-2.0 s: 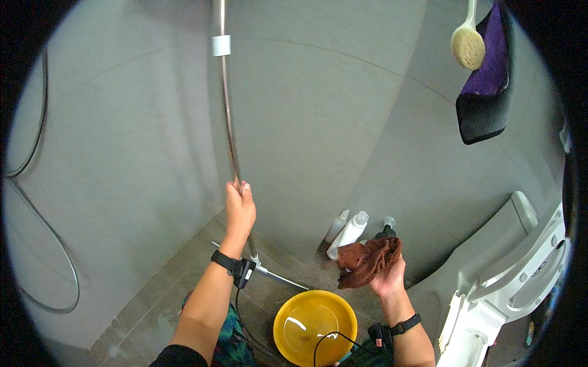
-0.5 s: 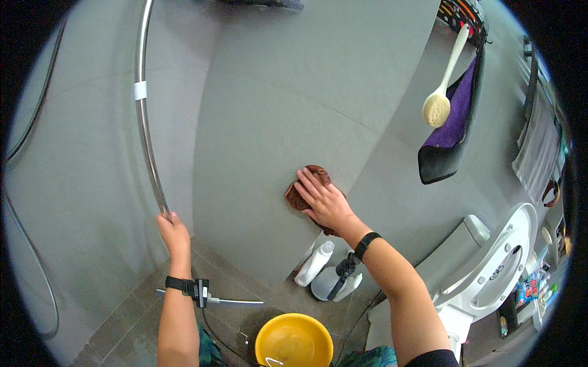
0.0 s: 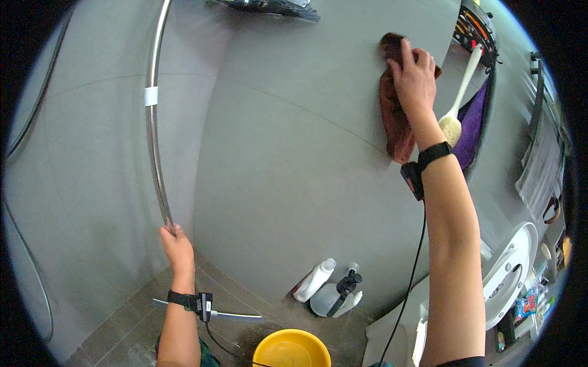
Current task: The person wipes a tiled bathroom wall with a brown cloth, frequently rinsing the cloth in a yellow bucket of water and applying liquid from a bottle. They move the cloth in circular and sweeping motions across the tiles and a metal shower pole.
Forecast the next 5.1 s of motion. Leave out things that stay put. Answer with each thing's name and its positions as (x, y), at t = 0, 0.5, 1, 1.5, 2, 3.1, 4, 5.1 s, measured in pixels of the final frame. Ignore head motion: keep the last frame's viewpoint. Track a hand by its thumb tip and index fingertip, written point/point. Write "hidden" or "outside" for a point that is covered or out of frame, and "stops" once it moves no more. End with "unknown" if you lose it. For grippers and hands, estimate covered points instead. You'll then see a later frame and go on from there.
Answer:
brown cloth: (397, 99) (274, 191) (349, 72) (243, 159) (276, 71) (306, 223) (247, 239) (329, 133)
long metal-handled floor squeegee: (154, 165) (156, 151) (163, 157) (171, 153) (169, 151) (167, 166) (157, 191) (170, 179)
left hand: (178, 234)/(176, 237) (180, 231)/(178, 233) (180, 233)/(176, 235) (183, 232)/(178, 232) (180, 233)/(175, 232) (183, 230)/(178, 231) (174, 239)/(155, 236) (184, 238)/(174, 235)
right hand: (388, 74)/(401, 53) (280, 186)/(275, 173) (356, 56)/(359, 37) (249, 164)/(237, 147) (287, 59)/(280, 42) (301, 229)/(292, 212) (252, 253)/(240, 238) (331, 127)/(324, 105)

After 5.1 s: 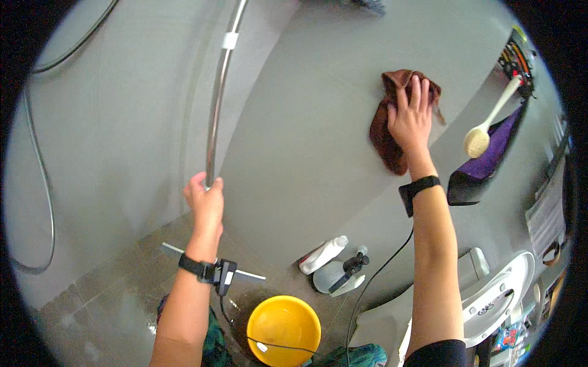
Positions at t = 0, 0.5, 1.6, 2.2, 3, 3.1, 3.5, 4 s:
brown cloth: (395, 115) (298, 219) (264, 178) (290, 171) (261, 212) (262, 199) (283, 73) (234, 165)
long metal-handled floor squeegee: (215, 124) (209, 150) (198, 155) (206, 146) (209, 141) (209, 141) (211, 147) (213, 165)
left hand: (220, 191)/(208, 186) (221, 191)/(210, 188) (207, 195)/(198, 194) (202, 192)/(194, 190) (213, 191)/(199, 187) (212, 192)/(198, 188) (216, 196)/(201, 192) (221, 214)/(205, 205)
right hand: (398, 110)/(396, 86) (306, 230)/(293, 219) (273, 196)/(264, 185) (301, 177)/(291, 165) (270, 224)/(261, 214) (270, 207)/(261, 197) (290, 76)/(281, 59) (233, 178)/(229, 166)

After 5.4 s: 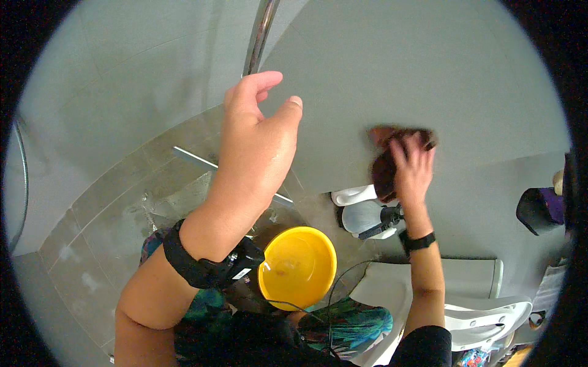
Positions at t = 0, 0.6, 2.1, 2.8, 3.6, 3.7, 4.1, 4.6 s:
brown cloth: (395, 156) (339, 153) (515, 141) (520, 84) hidden hidden (462, 40) hidden
left hand: (291, 111)/(274, 87) (285, 111)/(268, 93) (335, 148)/(324, 130) (329, 155)/(322, 141) (346, 169)/(343, 161) (344, 170)/(342, 162) (335, 158)/(334, 153) (334, 160)/(331, 153)
right hand: (399, 169)/(393, 150) (334, 177)/(330, 157) (507, 162)/(515, 138) (521, 106)/(528, 81) unknown

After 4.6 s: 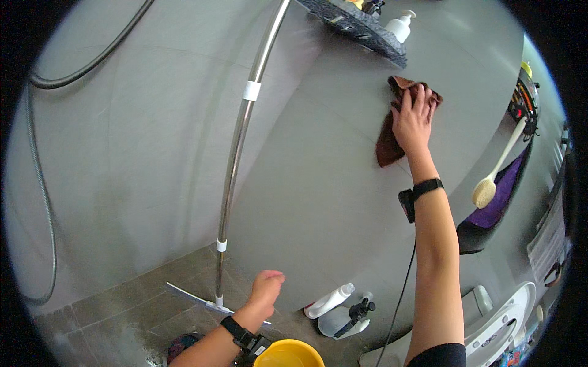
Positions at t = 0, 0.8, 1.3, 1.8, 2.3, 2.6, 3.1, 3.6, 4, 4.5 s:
brown cloth: (401, 117) (373, 150) (467, 158) (388, 253) (400, 241) (455, 174) (466, 155) (367, 266) (359, 276) (466, 164)
left hand: (285, 287)/(283, 283) (298, 291)/(297, 289) (308, 301)/(307, 298) (297, 298)/(295, 295) (300, 301)/(299, 299) (302, 302)/(301, 300) (309, 301)/(309, 301) (314, 305)/(314, 305) (312, 306)/(311, 306) (317, 308)/(314, 308)
right hand: (398, 119)/(403, 99) (375, 164)/(376, 144) (465, 161)/(486, 165) (383, 258)/(400, 255) (401, 242)/(421, 237) (459, 171)/(475, 168) (472, 149)/(487, 160) (369, 267)/(387, 267) (368, 272)/(388, 267) (474, 151)/(489, 162)

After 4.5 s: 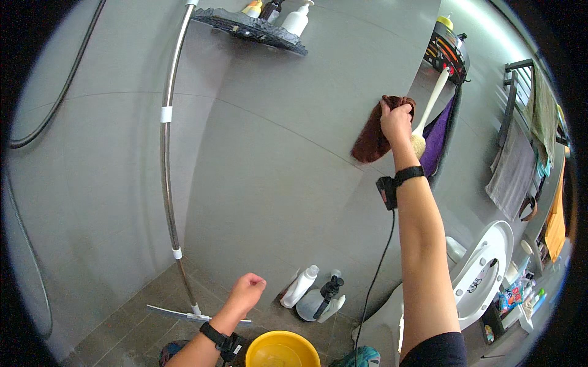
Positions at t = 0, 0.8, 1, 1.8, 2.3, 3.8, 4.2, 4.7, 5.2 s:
brown cloth: (378, 128) (306, 258) (322, 219) (305, 191) (380, 96) (290, 221) (259, 277) (296, 143) (232, 250)
left hand: (267, 291)/(265, 292) (256, 289)/(254, 290) (253, 290)/(251, 291) (259, 292)/(256, 293) (261, 294)/(257, 295) (248, 289)/(245, 290) (266, 297)/(262, 296) (276, 305)/(273, 304) (263, 305)/(259, 304)
right hand: (383, 115)/(403, 120) (309, 252)/(326, 244) (330, 209)/(351, 200) (316, 199)/(323, 172) (363, 98)/(384, 77) (288, 238)/(284, 223) (267, 292)/(260, 283) (283, 164)/(283, 145) (243, 264)/(234, 255)

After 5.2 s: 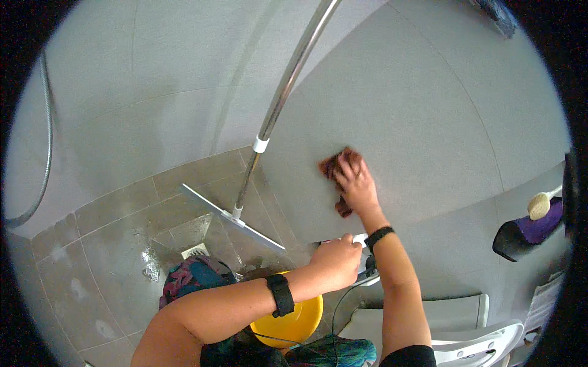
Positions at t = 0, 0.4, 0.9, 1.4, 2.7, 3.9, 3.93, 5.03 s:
brown cloth: (341, 174) (388, 140) (342, 105) (310, 191) (326, 277) (318, 316) (319, 317) (315, 323)
left hand: (356, 270)/(350, 265) (350, 273)/(344, 266) (335, 290)/(336, 282) (313, 304)/(314, 299) (301, 309)/(297, 304) (322, 325)/(318, 326) stops
right hand: (343, 197)/(339, 182) (384, 153)/(382, 135) (347, 110)/(347, 89) (314, 190)/(309, 177) (325, 289)/(325, 280) (320, 321)/(308, 323) (321, 321)/(308, 324) (302, 318)/(293, 323)

